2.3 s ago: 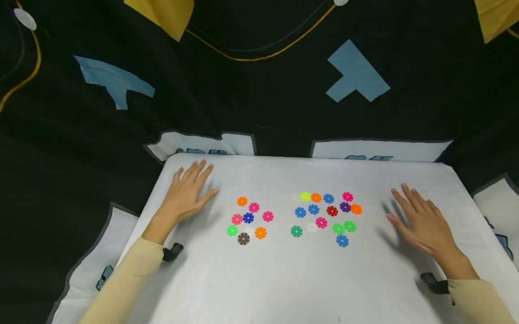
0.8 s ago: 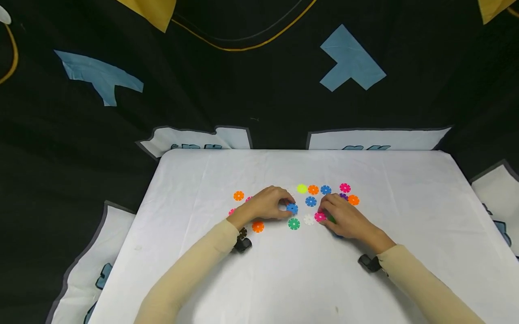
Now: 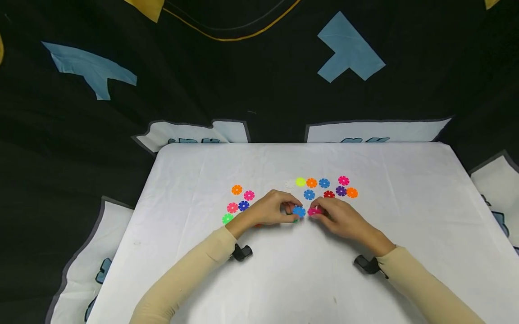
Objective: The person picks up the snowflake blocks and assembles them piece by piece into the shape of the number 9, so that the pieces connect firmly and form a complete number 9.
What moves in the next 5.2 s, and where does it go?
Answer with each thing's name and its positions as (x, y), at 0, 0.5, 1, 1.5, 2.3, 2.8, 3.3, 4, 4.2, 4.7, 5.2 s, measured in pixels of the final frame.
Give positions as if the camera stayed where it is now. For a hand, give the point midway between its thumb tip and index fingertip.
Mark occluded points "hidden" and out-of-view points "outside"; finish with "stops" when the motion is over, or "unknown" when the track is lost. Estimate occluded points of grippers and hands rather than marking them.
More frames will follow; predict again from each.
blue snowflake block: (299, 212) (301, 214) (304, 213) (297, 210) (292, 207) (293, 209) (294, 211) (292, 216) (295, 217) (280, 206) (280, 209)
pink snowflake block: (313, 212) (312, 214) (311, 212) (306, 211) (301, 204) (301, 206) (301, 205) (300, 207) (300, 209) (291, 205) (289, 208)
red snowflake block: (328, 194) (328, 194) (328, 194) (328, 194) (320, 206) (314, 208) (313, 206) (310, 209) (309, 211) (300, 204) (299, 207)
left hand: (293, 213) (296, 214) (298, 214) (292, 209) (291, 205) (292, 207) (292, 207) (293, 212) (294, 212) (288, 202) (288, 206)
right hand: (305, 215) (305, 217) (308, 217) (319, 196) (316, 204) (309, 204) (308, 204) (303, 208) (302, 207) (337, 189) (328, 197)

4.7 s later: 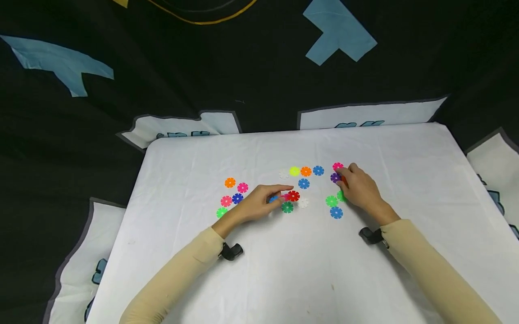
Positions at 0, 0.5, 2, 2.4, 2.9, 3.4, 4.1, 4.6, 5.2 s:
blue snowflake block: (273, 199) (273, 202) (289, 209) (280, 201) (281, 201) (274, 200) (273, 197) hidden hidden
red snowflake block: (294, 196) (293, 199) (297, 196) (298, 195) (296, 199) (291, 194) (288, 192) (288, 195) (281, 194)
purple snowflake block: (335, 177) (330, 185) (307, 195) (308, 196) (307, 201) (302, 197) (297, 194) stops
orange snowflake block: (346, 179) (346, 179) (346, 179) (346, 179) (346, 179) (346, 179) (345, 183) (310, 197) (306, 198)
left hand: (282, 194) (281, 198) (288, 197) (294, 196) (294, 200) (290, 197) (287, 194) (290, 198) (290, 199)
right hand: (331, 178) (323, 187) (301, 200) (302, 201) (301, 208) (317, 195) (338, 184) (302, 196) (299, 197)

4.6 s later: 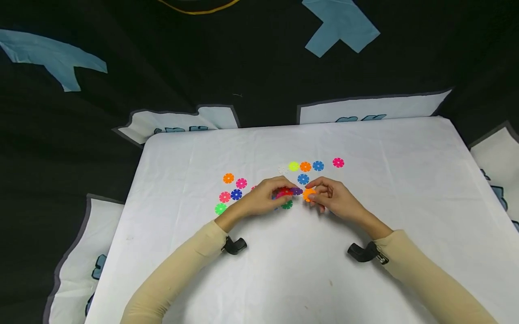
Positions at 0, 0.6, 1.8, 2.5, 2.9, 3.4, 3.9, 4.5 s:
blue snowflake block: hidden hidden hidden (269, 217) (276, 222) (282, 226) (281, 225) (276, 221)
pink snowflake block: (281, 194) hidden hidden (272, 209) (277, 212) (282, 216) (282, 215) (276, 211)
red snowflake block: (287, 192) (279, 191) (273, 185) (275, 195) (281, 206) (285, 209) (286, 208) (277, 205)
purple snowflake block: (297, 191) (296, 194) (285, 185) (285, 194) (286, 195) (290, 197) (291, 196) hidden
orange snowflake block: (309, 194) (305, 195) (294, 186) (294, 191) (294, 191) (297, 193) (298, 192) (290, 187)
light green snowflake block: (344, 191) (344, 191) (344, 191) (337, 196) (324, 195) (308, 192) (307, 192) (299, 186)
left hand: (289, 194) (289, 196) (284, 183) (287, 192) (289, 193) (291, 196) (293, 194) (287, 188)
right hand: (301, 192) (298, 194) (334, 192) (335, 198) (320, 198) (304, 195) (304, 195) (317, 199)

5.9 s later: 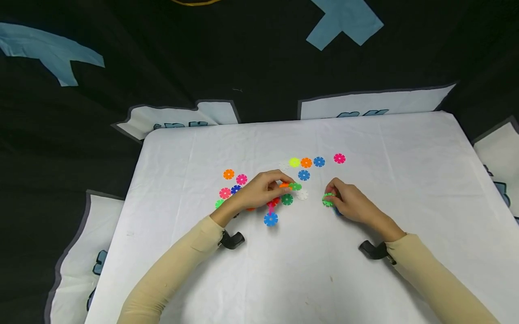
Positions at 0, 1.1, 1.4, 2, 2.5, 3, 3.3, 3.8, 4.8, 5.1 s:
blue snowflake block: (271, 219) (269, 222) (269, 225) (274, 231) (256, 224) (267, 232) (275, 240) (276, 242) (257, 231) (257, 230)
pink snowflake block: (271, 209) (269, 213) (269, 215) (271, 222) (257, 216) (265, 221) (271, 231) (271, 233) (255, 222) (255, 220)
red snowflake block: (274, 202) (274, 207) (273, 210) (268, 213) (267, 213) (267, 214) (268, 222) (267, 223) (253, 214) (253, 212)
orange snowflake block: (285, 185) (285, 189) (281, 190) (275, 192) (272, 194) (276, 196) (276, 198) (273, 198) (267, 197) (267, 199)
light green snowflake block: (295, 186) (297, 194) (296, 195) (287, 192) (280, 189) (284, 192) (283, 198) (283, 198) (272, 194) hidden
light green snowflake block: (328, 200) (306, 196) (305, 198) (295, 191) (288, 189) (293, 191) (294, 196) (292, 198) (280, 193) (281, 190)
blue snowflake block: (337, 206) (337, 206) (337, 206) (337, 206) (341, 206) (317, 198) (306, 198) (303, 199) (288, 197) (289, 196)
left hand: (286, 189) (288, 194) (288, 195) (283, 190) (285, 191) (290, 194) (289, 198) (290, 199) (278, 195) (280, 191)
right hand: (318, 196) (299, 196) (298, 196) (328, 202) (332, 208) (314, 200) (304, 200) (297, 203) (299, 199) (299, 198)

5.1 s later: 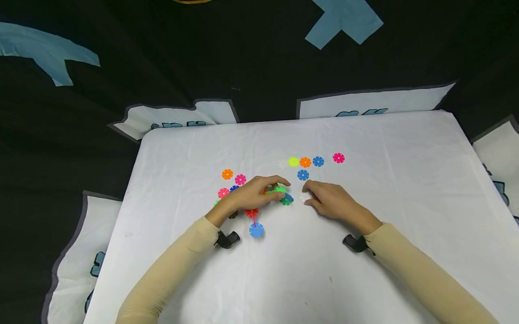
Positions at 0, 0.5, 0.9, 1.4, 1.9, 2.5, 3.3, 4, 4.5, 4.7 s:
blue snowflake block: (256, 230) (266, 235) (270, 237) (272, 235) (276, 237) (275, 237) (280, 240) stops
pink snowflake block: (254, 221) (262, 226) (265, 229) (266, 227) (270, 228) (268, 231) (272, 235) stops
red snowflake block: (252, 212) (257, 217) (260, 220) (261, 218) (264, 219) (261, 224) (263, 229) stops
orange snowflake block: (266, 199) (267, 203) (267, 206) (269, 205) (271, 205) (261, 206) stops
white snowflake block: (303, 194) (308, 198) (303, 200) (303, 198) (301, 198) (292, 190) stops
dark green snowflake block: (285, 201) (285, 201) (285, 201) (285, 201) (285, 201) (285, 201) (307, 205) (304, 195) (301, 196) (299, 198)

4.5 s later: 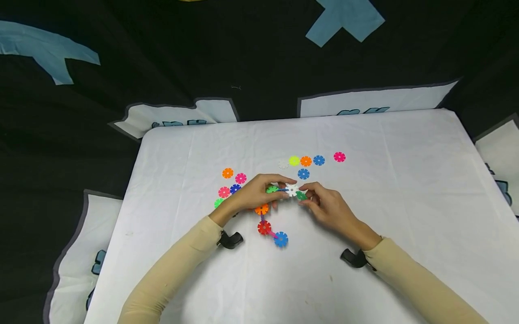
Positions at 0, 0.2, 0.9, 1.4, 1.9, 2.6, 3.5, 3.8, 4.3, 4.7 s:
blue snowflake block: (281, 239) (282, 237) (294, 239) (280, 236) (286, 236) (290, 233) (284, 233) stops
pink snowflake block: (272, 234) (274, 233) (284, 235) (271, 234) (277, 234) (281, 232) (275, 232) stops
red snowflake block: (264, 228) (265, 227) (275, 229) (262, 229) (267, 230) (271, 229) (266, 228) (263, 226) (267, 227) (267, 228)
blue snowflake block: (282, 190) (283, 190) (288, 188) (272, 187) hidden hidden hidden hidden hidden hidden
white snowflake block: (292, 190) (292, 192) (297, 189) (282, 187) (279, 185) (281, 183) (277, 184) (276, 182) (279, 182) (280, 183)
dark green snowflake block: (301, 195) (299, 197) (303, 193) (291, 192) (290, 190) (291, 188) (288, 189) (288, 188) (290, 186) (292, 188)
blue snowflake block: (303, 174) (303, 174) (303, 174) (303, 174) (311, 182) (302, 192) (307, 197) (307, 197) (307, 193) (301, 192)
right hand: (294, 198) (293, 202) (301, 197) (299, 176) (303, 184) (295, 189) (305, 190) (297, 197) (299, 192) (294, 188)

